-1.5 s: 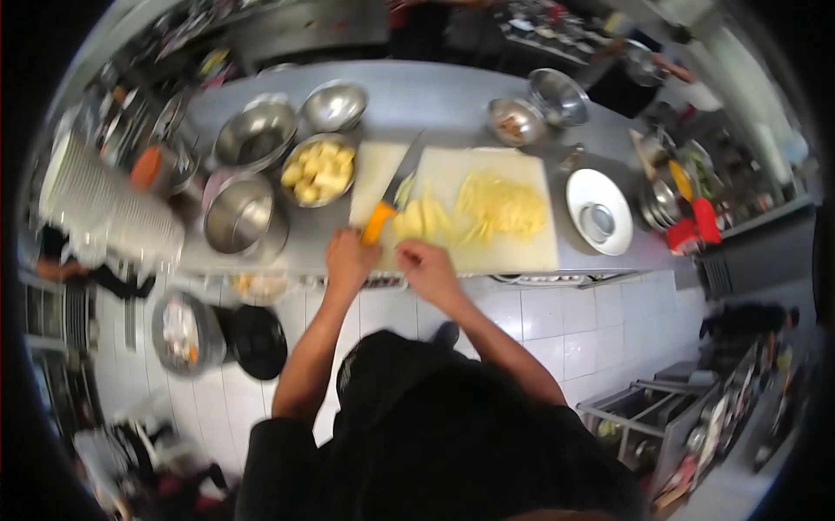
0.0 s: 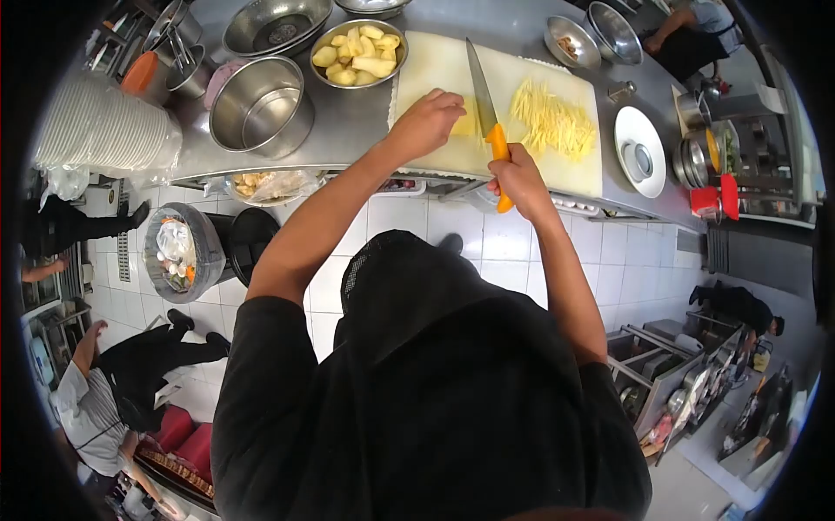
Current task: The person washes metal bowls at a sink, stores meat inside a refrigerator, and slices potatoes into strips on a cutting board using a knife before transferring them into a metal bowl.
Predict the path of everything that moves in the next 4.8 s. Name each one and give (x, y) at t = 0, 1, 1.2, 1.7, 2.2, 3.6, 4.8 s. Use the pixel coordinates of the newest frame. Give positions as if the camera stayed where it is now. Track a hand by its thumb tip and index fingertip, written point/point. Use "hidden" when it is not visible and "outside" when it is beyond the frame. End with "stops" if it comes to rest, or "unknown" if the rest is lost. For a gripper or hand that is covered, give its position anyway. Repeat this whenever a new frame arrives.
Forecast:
orange-handled knife: (491, 120) (485, 134) (484, 131) (478, 116) (481, 119) (474, 111) (472, 110)
right hand: (497, 162)/(499, 148) (492, 177)/(502, 136) (491, 171)/(500, 130) (482, 153)/(491, 115) (487, 155)/(495, 114) (476, 144)/(486, 105) (476, 146)/(487, 105)

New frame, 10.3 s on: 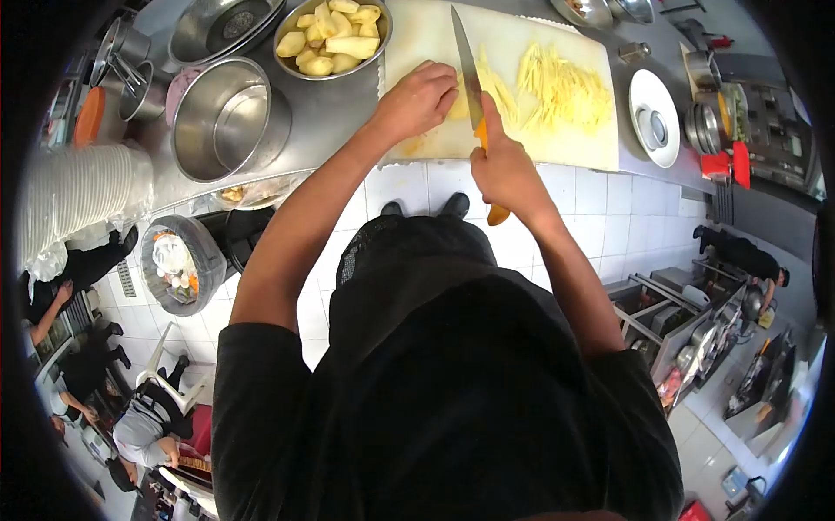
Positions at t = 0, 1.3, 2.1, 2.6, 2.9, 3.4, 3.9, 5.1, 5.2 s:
orange-handled knife: (475, 109) (471, 80) (468, 99) (470, 91) (466, 89) (463, 105) (466, 95) (460, 89) (464, 86)
small batch of sliced potato: (467, 103) (463, 101) (485, 94) (494, 89) (494, 89) (485, 91) (491, 88) stops
right hand: (483, 154)/(493, 100) (478, 123)/(486, 75) (475, 144)/(486, 93) (476, 137)/(489, 89) (471, 135)/(485, 86) (468, 147)/(478, 94) (475, 139)/(486, 90) (465, 139)/(476, 92) (471, 132)/(482, 84)

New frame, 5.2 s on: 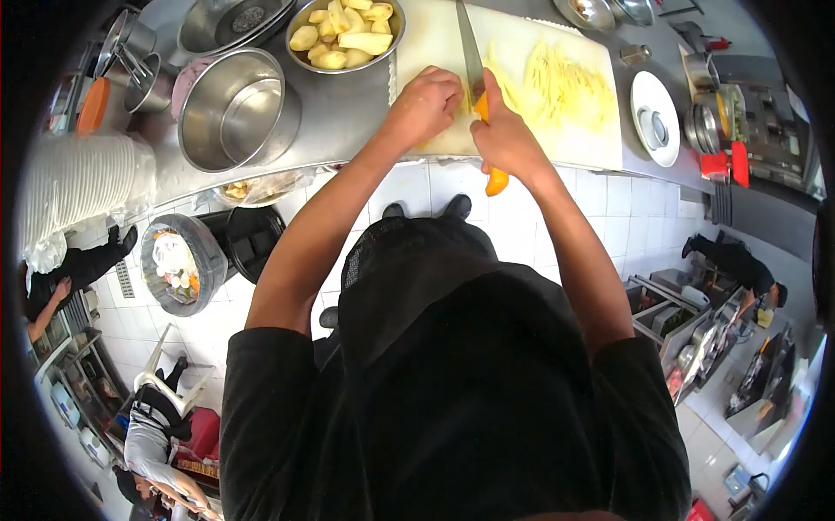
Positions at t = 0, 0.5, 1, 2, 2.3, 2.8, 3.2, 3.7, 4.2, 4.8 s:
orange-handled knife: (476, 83) (471, 100) (472, 106) (471, 100) (470, 100) (475, 89) (471, 93) (468, 89) (468, 77) (471, 99)
right hand: (484, 128)/(494, 82) (477, 144)/(488, 96) (477, 152)/(489, 100) (477, 150)/(490, 99) (473, 148)/(487, 101) (484, 131)/(490, 81) (477, 142)/(488, 93) (474, 134)/(482, 83) (476, 121)/(484, 74) (479, 146)/(490, 94)

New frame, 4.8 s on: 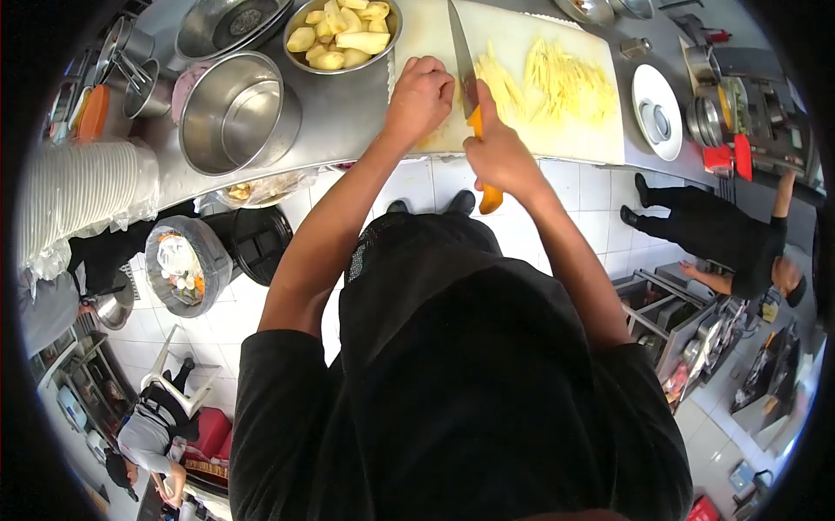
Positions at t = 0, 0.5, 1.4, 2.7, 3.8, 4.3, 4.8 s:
orange-handled knife: (470, 96) (469, 85) (504, 68) (532, 94) (642, 112) (629, 136) (626, 133)
left hand: (449, 86)/(452, 82) (446, 85)/(449, 80) (464, 70)/(458, 63) (521, 59)/(518, 56) (522, 119)/(513, 122) (423, 143)/(412, 148) (226, 157)/(220, 156)
right hand: (479, 144)/(488, 90) (477, 124)/(486, 73) (519, 139)/(534, 109) (559, 149)/(563, 136) (635, 159)/(647, 148) (628, 149)/(633, 143) (619, 116)/(632, 105)

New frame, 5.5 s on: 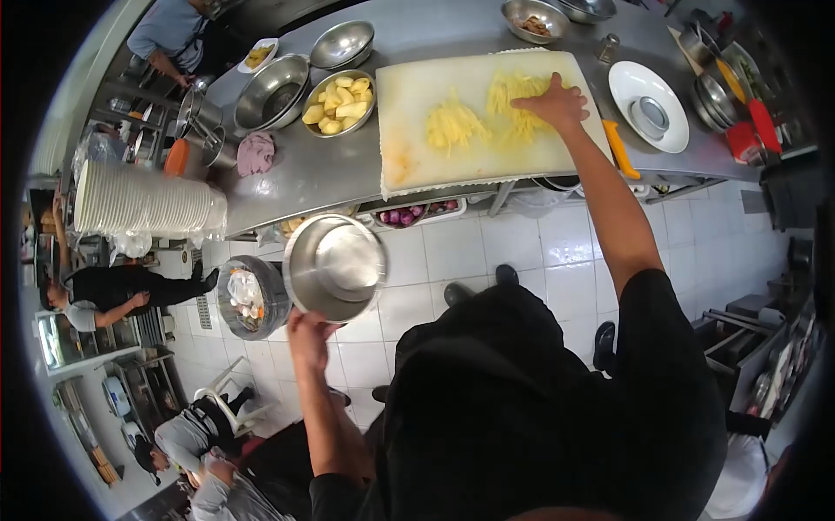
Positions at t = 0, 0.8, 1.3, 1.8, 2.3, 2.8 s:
deep steel pot: (335, 267) (546, 210) (543, 221) (548, 214) (524, 217) (504, 214)
large pile of potato strips: (522, 104) (531, 124) (535, 230) (547, 221) (528, 221) (510, 216)
left hand: (318, 312)/(315, 299) (533, 236)/(525, 232) (529, 249)/(523, 246) (535, 242)/(528, 239) (513, 247)/(507, 243) (493, 235)/(492, 223)
right hand: (518, 106)/(558, 81) (545, 150)/(551, 116) (551, 223)/(546, 209) (573, 181)/(571, 183) (507, 75)/(529, 76) (499, 144)/(499, 141)

